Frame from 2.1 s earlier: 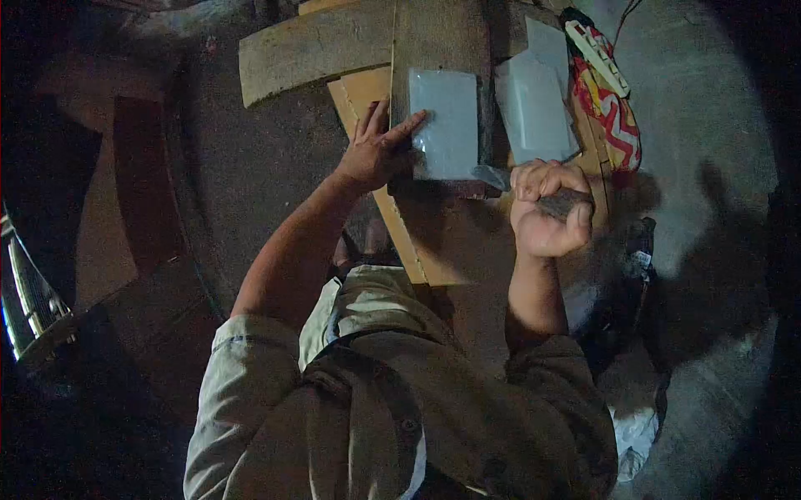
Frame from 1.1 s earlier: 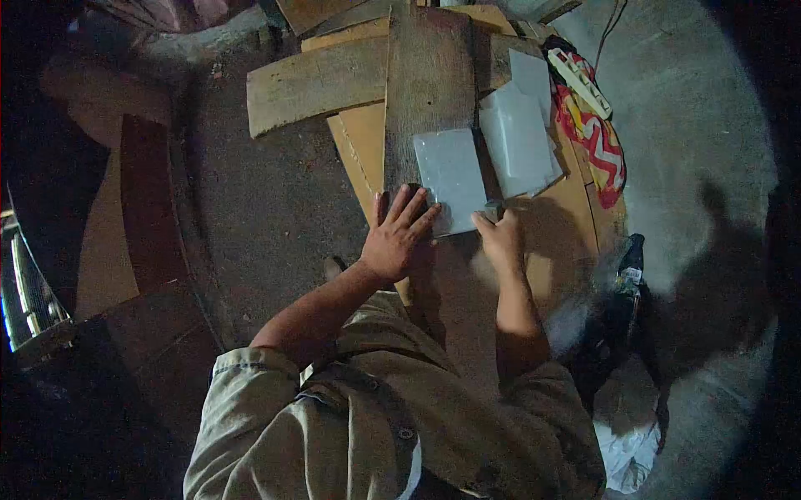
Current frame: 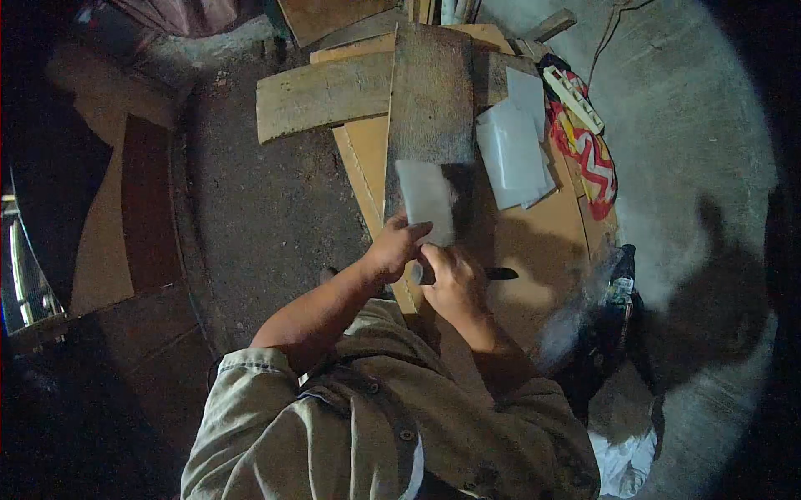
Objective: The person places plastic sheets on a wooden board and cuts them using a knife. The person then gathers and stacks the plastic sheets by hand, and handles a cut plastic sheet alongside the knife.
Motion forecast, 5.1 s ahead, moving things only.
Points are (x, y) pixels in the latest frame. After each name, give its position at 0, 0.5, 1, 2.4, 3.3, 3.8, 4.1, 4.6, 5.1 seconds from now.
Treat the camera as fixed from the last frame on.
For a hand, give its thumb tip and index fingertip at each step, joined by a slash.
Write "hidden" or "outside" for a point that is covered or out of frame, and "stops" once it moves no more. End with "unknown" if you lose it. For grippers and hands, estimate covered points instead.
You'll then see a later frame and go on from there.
knife with wooden handle: (466, 272) (494, 228) (495, 229) hidden (495, 227) (538, 215) (515, 150) (453, 131) (463, 131)
translucent plastic sheet: (425, 203) (419, 208) (424, 220) (424, 192) (426, 185) stops
left hand: (431, 227)/(436, 220) (409, 223)/(413, 206) (409, 228)/(415, 219) (411, 180)/(396, 162) (446, 206)/(444, 170) stops
right hand: (426, 271)/(429, 246) (478, 228)/(498, 212) (502, 221)/(496, 214) (458, 158)/(458, 158) (488, 230)/(509, 208) (528, 209)/(537, 191) (583, 171)/(555, 140) (506, 139)/(478, 124) (512, 131)/(491, 125)

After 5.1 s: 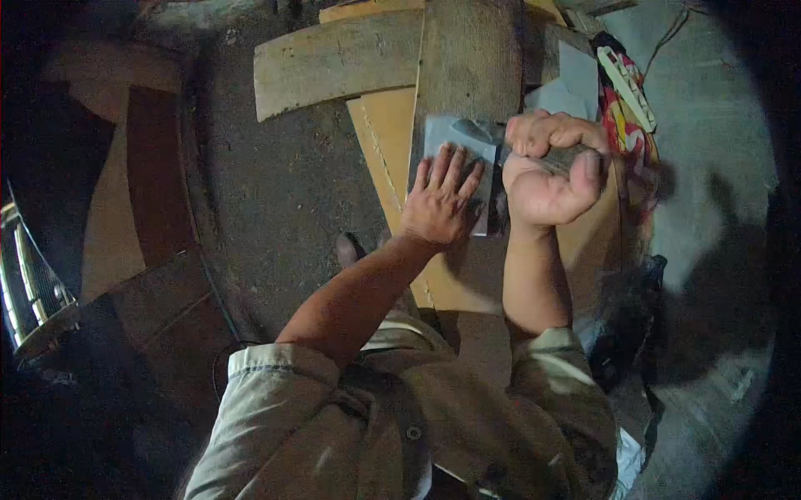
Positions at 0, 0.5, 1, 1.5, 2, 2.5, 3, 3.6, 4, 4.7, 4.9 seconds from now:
knife with wooden handle: (522, 147) (557, 153) (559, 165) (498, 163) (543, 176) (538, 192) (524, 187) (552, 186) (532, 213) (528, 192) (540, 202)
left hand: (476, 203)/(479, 161) (477, 204)/(481, 162) (470, 204)/(480, 173) (467, 208)/(475, 177) (473, 205)/(477, 175) (468, 209)/(478, 183) (468, 211)/(476, 185) (465, 216)/(477, 193) (459, 234)/(472, 215) stops
right hand: (591, 166)/(561, 144) (620, 174)/(597, 153) (614, 206)/(579, 163) (565, 199)/(511, 156) (609, 223)/(566, 180) (612, 250)/(564, 196) (585, 237)/(533, 187) (606, 213)/(567, 180) (600, 263)/(551, 212) (586, 215)/(543, 185) (595, 233)/(555, 194)

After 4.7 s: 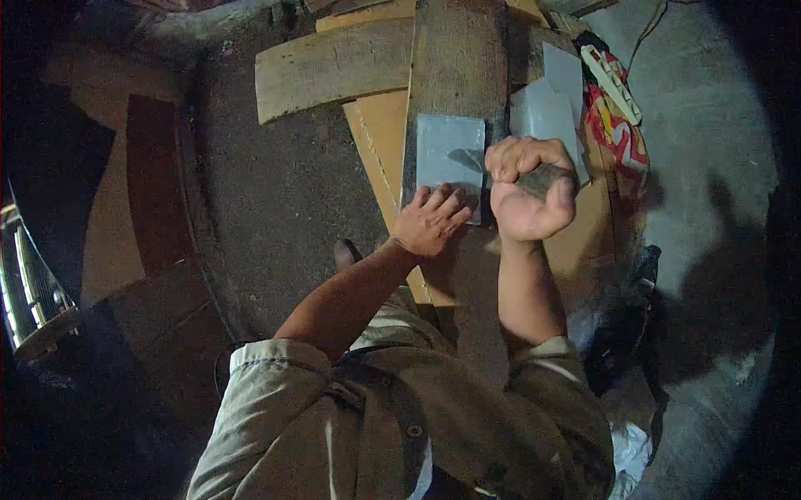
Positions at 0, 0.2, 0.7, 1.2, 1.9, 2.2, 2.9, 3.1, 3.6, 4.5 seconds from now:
knife with wooden handle: (511, 171) (522, 180) (502, 204) (498, 186) (535, 190) (539, 194) (506, 213) (487, 189) (515, 198) (492, 224)
left hand: (455, 227)/(467, 208) (452, 226)/(466, 207) (453, 227)/(467, 208) (457, 227)/(470, 206) (456, 224)/(466, 207) (444, 236)/(463, 213) (453, 253)/(467, 209) stops
right hand: (566, 187)/(525, 166) (576, 204)/(537, 173) (578, 246)/(526, 208) (552, 208)/(510, 181) (587, 212)/(549, 186) (591, 217)/(555, 188) (578, 272)/(529, 223) (541, 205)/(498, 180) (569, 227)/(528, 197) (559, 262)/(511, 226)

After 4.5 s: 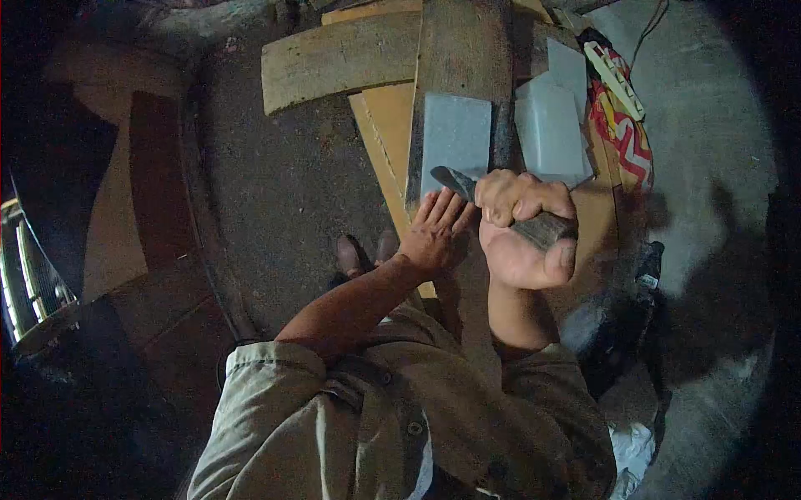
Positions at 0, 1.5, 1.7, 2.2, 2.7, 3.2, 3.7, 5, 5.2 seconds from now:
knife with wooden handle: (501, 206) (541, 203) (528, 206) (495, 195) (526, 202) (526, 215) (503, 209) (546, 231) (530, 236)
left hand: (457, 244)/(470, 203) (459, 256)/(468, 214) (469, 250)/(468, 204) (468, 253)/(465, 206) (471, 251)/(469, 205) (454, 243)/(460, 222) (454, 242)/(463, 217) (440, 190)/(458, 157) (428, 170)/(448, 140)
right hand: (568, 243)/(519, 209) (583, 229)/(552, 198) (584, 241)/(544, 204) (555, 218)/(510, 187) (573, 228)/(537, 197) (582, 250)/(545, 215) (561, 231)/(518, 201) (605, 269)/(571, 230) (594, 281)/(555, 238)

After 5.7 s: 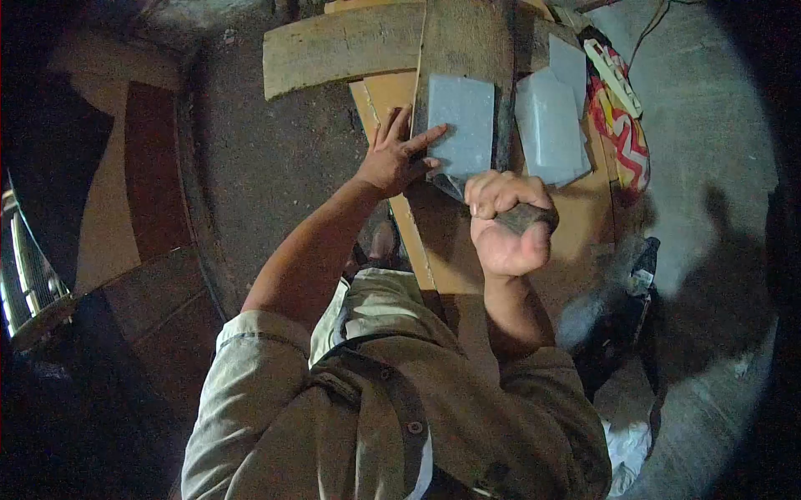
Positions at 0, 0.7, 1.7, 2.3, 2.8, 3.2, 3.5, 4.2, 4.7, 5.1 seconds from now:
knife with wooden handle: (486, 203) (532, 207) (513, 200) (514, 203) (495, 120) (467, 53) (488, 76) (513, 323) (383, 357) (399, 375)
left hand: (435, 165)/(445, 130) (437, 164)/(444, 130) (432, 155)/(443, 129) (443, 196)/(445, 157) (440, 194)/(442, 158) (436, 192)/(440, 156) (439, 195)/(442, 156) (372, 246)/(386, 201) (328, 270)/(339, 242) (324, 280)/(334, 252)
right hand: (543, 239)/(499, 204) (592, 242)/(550, 210) (576, 241)/(527, 203) (592, 254)/(552, 210) (566, 158)/(522, 129) (538, 69)/(494, 53) (568, 100)/(527, 73) (524, 331)/(532, 308) (367, 346)/(379, 343) (384, 356)/(392, 353)

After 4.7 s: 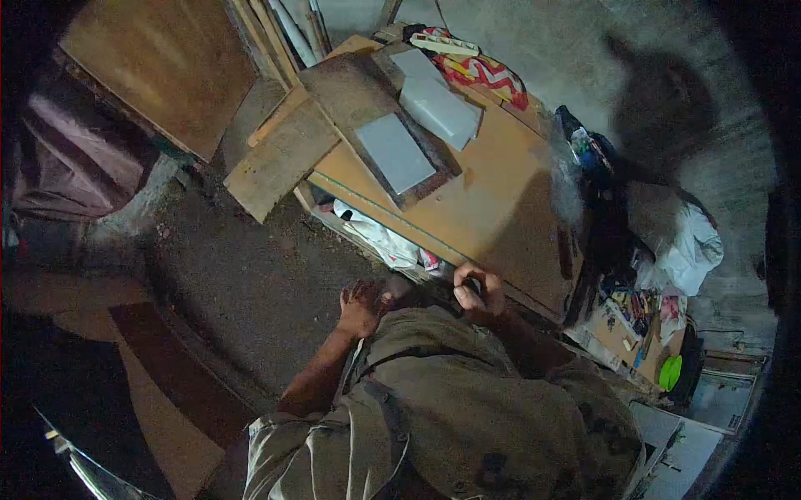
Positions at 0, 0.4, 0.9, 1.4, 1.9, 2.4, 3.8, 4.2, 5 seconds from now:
knife with wooden handle: (469, 286) (488, 289) (490, 206) (482, 188) hidden hidden (507, 186) stops
translucent plastic sheet: (396, 152) (396, 152) (396, 152) (396, 152) (398, 150) (414, 151) (436, 122) (465, 98) (392, 184)
stack of translucent plastic sheets: (441, 111) (441, 111) (441, 111) (441, 111) (441, 111) (441, 111) (441, 118) (467, 92) (396, 167)
left hand: (389, 301)/(380, 281) (392, 310)/(382, 291) (385, 268)/(373, 254) (409, 234)/(392, 207) (425, 208)/(407, 180) (425, 200)/(411, 167) (433, 195)/(413, 164) unknown
right hand: (456, 290)/(460, 285) (469, 282)/(472, 280) (464, 209)/(479, 190) (458, 195)/(467, 178) (428, 158)/(441, 138) (432, 147)/(438, 138) (438, 117)/(437, 98) (477, 90)/(473, 74) (451, 128)/(455, 116)

